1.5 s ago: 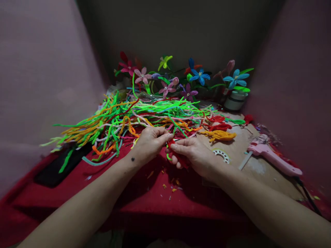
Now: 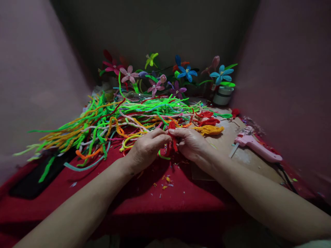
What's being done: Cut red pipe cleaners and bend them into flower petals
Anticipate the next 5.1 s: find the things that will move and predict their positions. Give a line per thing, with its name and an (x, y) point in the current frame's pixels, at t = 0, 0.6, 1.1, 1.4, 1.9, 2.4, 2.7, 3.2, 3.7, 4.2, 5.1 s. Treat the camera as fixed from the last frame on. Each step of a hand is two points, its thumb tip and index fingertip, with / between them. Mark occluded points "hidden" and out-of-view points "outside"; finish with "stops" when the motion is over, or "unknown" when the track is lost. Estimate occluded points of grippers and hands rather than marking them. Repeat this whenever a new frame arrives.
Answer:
red pipe cleaner petal: (172, 134) (168, 133) (167, 136) (166, 136) (169, 135) (166, 139) (164, 137) (165, 137) (166, 136) (167, 135) (159, 130)
left hand: (165, 142)/(172, 142) (165, 138)/(168, 139) (162, 142)/(162, 145) (165, 145)/(162, 147) (168, 149)/(172, 148) (165, 141)/(160, 132) (170, 145)/(170, 141) (171, 156)/(172, 144) (171, 154)/(170, 146) (168, 141)/(164, 143) (162, 139)/(155, 141)
right hand: (169, 132)/(172, 132) (169, 137)/(174, 140) (167, 142)/(171, 138) (168, 144)/(170, 141) (163, 142)/(170, 141) (162, 143)/(166, 145) (161, 139)/(165, 144) (163, 136)/(167, 138) (164, 134)/(170, 135) (164, 134)/(170, 137) (166, 129)/(169, 130)

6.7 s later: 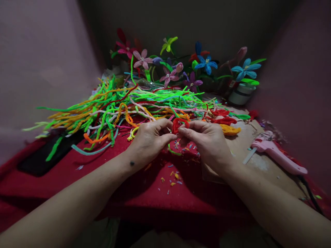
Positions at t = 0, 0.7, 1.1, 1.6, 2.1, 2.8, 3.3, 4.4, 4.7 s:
red pipe cleaner petal: (178, 126) (180, 125) (185, 129) (183, 128) (183, 129) (183, 132) (182, 133) (181, 126) (181, 125)
left hand: (177, 135)/(176, 134) (180, 134)/(174, 143) (183, 149)/(176, 154) (180, 136)/(178, 140) (180, 136)/(178, 142) (180, 139)/(174, 144) (178, 139)/(175, 146) (180, 135)/(182, 132) (180, 134)/(178, 133)
right hand: (179, 130)/(179, 135) (182, 129)/(179, 124) (183, 126)/(186, 127) (182, 126)/(184, 125) (182, 128)/(184, 126) (183, 124)/(187, 129) (184, 127)/(187, 129) (181, 126)/(183, 126) (182, 125)/(185, 126)

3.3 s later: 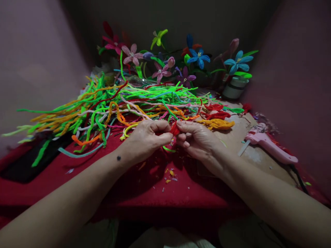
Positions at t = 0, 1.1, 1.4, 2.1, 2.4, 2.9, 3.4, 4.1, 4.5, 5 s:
red pipe cleaner petal: (175, 130) (173, 122) (174, 121) (173, 122) (174, 123) (174, 122) (175, 123) stops
left hand: (171, 136)/(168, 143) (173, 132)/(175, 129) (173, 131)/(171, 130) (174, 132)/(172, 133) (174, 129)/(172, 133) (174, 130)/(173, 131) (171, 131)/(173, 134) (168, 129)/(168, 133) (169, 130)/(167, 134) (170, 130)/(171, 130)
right hand: (176, 123)/(179, 126) (173, 122)/(176, 123) (174, 122)/(177, 123) (174, 123)/(177, 126) (175, 125)/(177, 127) (175, 124)/(177, 127) (173, 127)/(174, 129) (172, 130)/(174, 135) (171, 133)/(173, 138) (169, 132)/(172, 135)

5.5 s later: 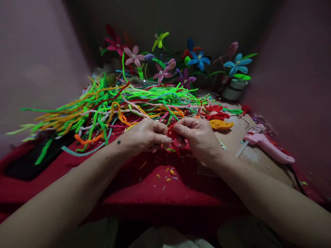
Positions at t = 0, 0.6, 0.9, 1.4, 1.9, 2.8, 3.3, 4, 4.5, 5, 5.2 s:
red pipe cleaner petal: (172, 132) (172, 123) (173, 122) (175, 120) (177, 122) (176, 125) (175, 127) (175, 127) (170, 132) (167, 140) (168, 140)
left hand: (174, 142)/(169, 144) (173, 130)/(173, 132) (173, 131)/(169, 135) (175, 132)/(169, 126) (177, 134)/(180, 131) (174, 143)/(175, 143) (174, 146)/(174, 145) (171, 149)/(174, 147) (167, 127)/(169, 123) (172, 134)/(172, 132) (173, 132)/(171, 131)
right hand: (172, 125)/(173, 132) (172, 129)/(176, 133) (172, 129)/(174, 132) (171, 123)/(176, 132) (175, 120)/(177, 124) (175, 121)/(179, 129) (175, 122)/(180, 130) (168, 130)/(175, 139) (161, 138)/(164, 142) (159, 146)/(170, 154) (159, 145)/(167, 154)

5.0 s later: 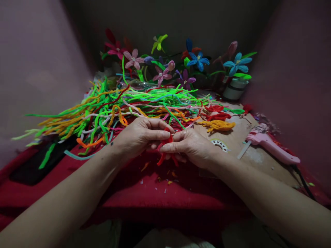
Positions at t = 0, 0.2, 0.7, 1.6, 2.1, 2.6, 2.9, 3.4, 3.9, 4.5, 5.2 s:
red pipe cleaner petal: (168, 143) (168, 143) (164, 136) (164, 132) (170, 127) (172, 127) (171, 130) (172, 128) (169, 130) (168, 135) (168, 134)
left hand: (172, 136)/(173, 134) (174, 134)/(172, 134) (170, 126)/(164, 134) (171, 126)/(162, 134) (174, 139)/(168, 141) (169, 133)/(167, 138) (173, 131)/(172, 132) (176, 131)/(175, 132) (171, 130)/(173, 132) (173, 132)/(170, 135) (175, 134)/(171, 139)
right hand: (160, 149)/(171, 157) (160, 148)/(168, 157) (164, 140)/(168, 150) (164, 137)/(166, 144) (170, 130)/(172, 136) (170, 131)/(176, 138) (173, 132)/(175, 142) (176, 132)/(176, 142) (170, 137)/(173, 147) (164, 142)/(164, 150) (162, 142)/(164, 150)

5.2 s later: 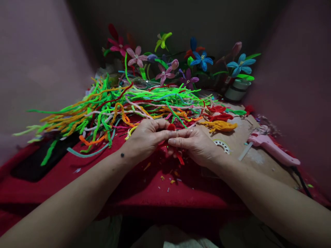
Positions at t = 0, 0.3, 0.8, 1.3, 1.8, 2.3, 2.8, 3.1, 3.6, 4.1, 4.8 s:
red pipe cleaner petal: (173, 134) (176, 134) (184, 133) (182, 130) (180, 125) (180, 124) (176, 127) (176, 125) (175, 124) (175, 126) (176, 128)
left hand: (179, 134)/(175, 139) (178, 129)/(177, 132) (187, 122)/(182, 122) (183, 120)/(176, 124) (178, 130)/(173, 130) (178, 127)/(175, 124) (182, 131)/(177, 135) (179, 132)/(173, 135) (178, 129)/(172, 134) (178, 127)/(170, 133) (175, 128)/(171, 136)
right hand: (167, 141)/(168, 150) (170, 140)/(176, 151) (175, 133)/(181, 141) (172, 132)/(177, 143) (178, 124)/(176, 129) (177, 127)/(178, 127) (180, 120)/(182, 124) (181, 121)/(181, 129) (179, 121)/(179, 125) (180, 120)/(178, 126) (178, 125)/(182, 128)

